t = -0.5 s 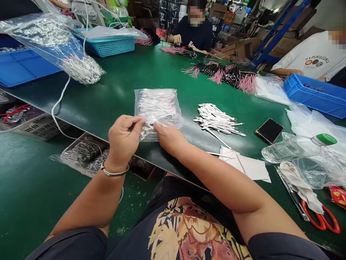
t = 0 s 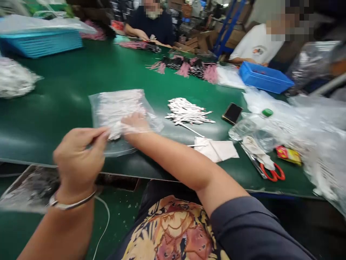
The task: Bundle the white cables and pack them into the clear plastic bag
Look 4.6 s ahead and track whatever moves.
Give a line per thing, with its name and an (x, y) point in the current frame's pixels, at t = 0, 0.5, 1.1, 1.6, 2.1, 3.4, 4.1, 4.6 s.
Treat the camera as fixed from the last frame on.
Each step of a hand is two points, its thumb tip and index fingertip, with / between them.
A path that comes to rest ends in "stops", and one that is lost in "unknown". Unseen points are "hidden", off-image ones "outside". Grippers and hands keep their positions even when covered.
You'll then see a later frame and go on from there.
bundle of white cables: (125, 133) (131, 128) (131, 128) (131, 128) (131, 128) hidden hidden hidden
single white cable: (198, 145) (198, 145) (209, 149) (212, 155) (224, 154) (224, 154) (214, 155) (214, 158)
crumpled white rag: (257, 152) (257, 152) (257, 152) (257, 143) (252, 181) (277, 159) (292, 135) (281, 118)
clear bottle with green cap: (249, 126) (249, 126) (249, 126) (249, 126) (249, 126) (249, 126) (265, 131) (253, 127)
flat white cloth: (216, 149) (216, 149) (214, 152) (210, 154) stops
left hand: (111, 138)/(111, 126) (178, 154)/(180, 147) (204, 148)/(203, 146) (199, 166)/(202, 155) (233, 181)/(233, 158) (223, 171)/(222, 168) (201, 160)/(201, 156) (202, 158)/(201, 158)

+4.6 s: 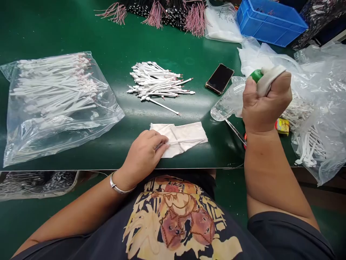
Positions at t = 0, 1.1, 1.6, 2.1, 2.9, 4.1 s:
single white cable: (183, 142) (174, 144) (182, 140) (175, 141) (178, 142) (61, 129)
crumpled white rag: (269, 79) (185, 136) (198, 134) (188, 135) (206, 146) (204, 147)
left hand: (167, 144)/(168, 143) (168, 145)/(168, 145) (170, 139)/(168, 139) (166, 142)/(167, 136) (157, 144)/(158, 143) (71, 143)/(81, 142)
right hand: (250, 83)/(262, 75) (185, 145)/(184, 150) (195, 139)/(192, 139) (192, 142)/(185, 144) (198, 152)/(201, 148) (198, 149)/(202, 142)

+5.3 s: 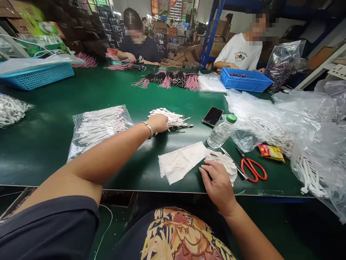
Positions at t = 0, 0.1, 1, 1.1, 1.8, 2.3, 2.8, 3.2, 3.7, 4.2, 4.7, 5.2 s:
bundle of white cables: (173, 124) (173, 125) (168, 129) (167, 130) (180, 125) (162, 122) (163, 135) (166, 129) (164, 144) (168, 146) stops
left hand: (168, 128)/(166, 127) (167, 126)/(165, 127) (163, 132)/(159, 133) (159, 129)/(155, 131) (173, 131)/(175, 136) (150, 122)/(164, 123) (123, 114)/(143, 113) (137, 111)/(158, 115) (169, 133)/(173, 131) stops
right hand: (203, 171)/(200, 167) (203, 172)/(200, 168) (173, 134)/(176, 121) (173, 135)/(175, 125) (169, 114)/(161, 124) (149, 118)/(155, 113) (152, 137)/(155, 141) (154, 132)/(154, 140) (157, 156)/(158, 158) (163, 151)/(161, 159) (164, 150)/(162, 155) (163, 156)/(162, 161)

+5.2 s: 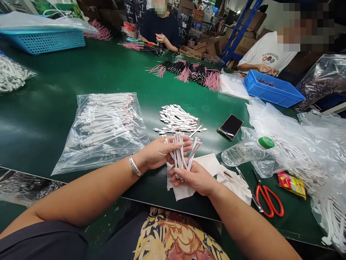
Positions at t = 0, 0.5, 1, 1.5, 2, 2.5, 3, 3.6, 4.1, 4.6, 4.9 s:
bundle of white cables: (180, 156) (182, 158) (182, 158) (182, 158) (186, 156) (190, 153) (189, 154) (171, 143) (168, 144) (169, 144) (172, 146)
left hand: (184, 145)/(189, 138) (185, 146)/(191, 139) (194, 155)/(194, 148) (191, 152)/(194, 151) (189, 146)/(193, 142) (187, 142)/(194, 142) (187, 145)/(194, 143) (179, 138)/(185, 135) (176, 137)/(181, 132) (176, 138)/(182, 133) (180, 140)/(184, 133)
right hand: (175, 169)/(171, 172) (175, 170)/(170, 169) (173, 167)/(171, 176) (173, 171)/(168, 171) (178, 163)/(172, 162) (182, 157)/(177, 156) (181, 162)/(175, 160) (179, 165)/(176, 159) (188, 152)/(186, 158) (190, 151)/(185, 158) (179, 165)/(182, 159)

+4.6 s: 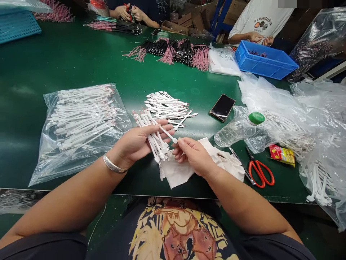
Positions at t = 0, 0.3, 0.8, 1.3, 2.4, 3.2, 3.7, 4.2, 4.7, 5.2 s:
bundle of white cables: (154, 136) (158, 138) (159, 139) (159, 137) (158, 135) (158, 134) (158, 134) (163, 136) stops
left hand: (161, 128)/(167, 122) (165, 130)/(170, 122) (165, 130)/(170, 123) (163, 125)/(169, 118) (161, 122)/(169, 118) (158, 121)/(167, 116) (158, 121)/(167, 115) (165, 125)/(174, 119) (162, 122)/(171, 116) (160, 121)/(168, 114)
right hand: (177, 140)/(174, 147) (167, 156)/(171, 149) (170, 151)/(172, 151) (169, 151)/(169, 154) (172, 145)/(173, 156) (168, 154)/(167, 158) (174, 146)/(174, 153) (172, 150)/(170, 150) (171, 155)/(168, 151) (171, 153)/(169, 154)

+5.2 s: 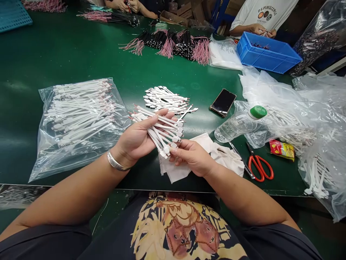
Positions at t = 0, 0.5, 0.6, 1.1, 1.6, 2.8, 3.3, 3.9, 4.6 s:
bundle of white cables: (161, 129) (162, 132) (162, 132) (163, 132) (162, 132) (162, 136) (181, 198) (182, 196) (182, 195)
left hand: (159, 116)/(168, 109) (163, 118)/(173, 111) (163, 119)/(172, 112) (162, 118)/(171, 112) (162, 118)/(171, 113) (160, 118)/(170, 113) (187, 209)/(203, 203) (172, 208)/(193, 201) (182, 193)/(181, 218)
right hand: (171, 148)/(168, 149) (168, 151)/(167, 151) (170, 148)/(169, 148) (165, 159)/(163, 161) (169, 149)/(166, 153) (177, 153)/(172, 144) (202, 213)/(176, 215) (174, 219)/(166, 215) (174, 217)/(170, 221)

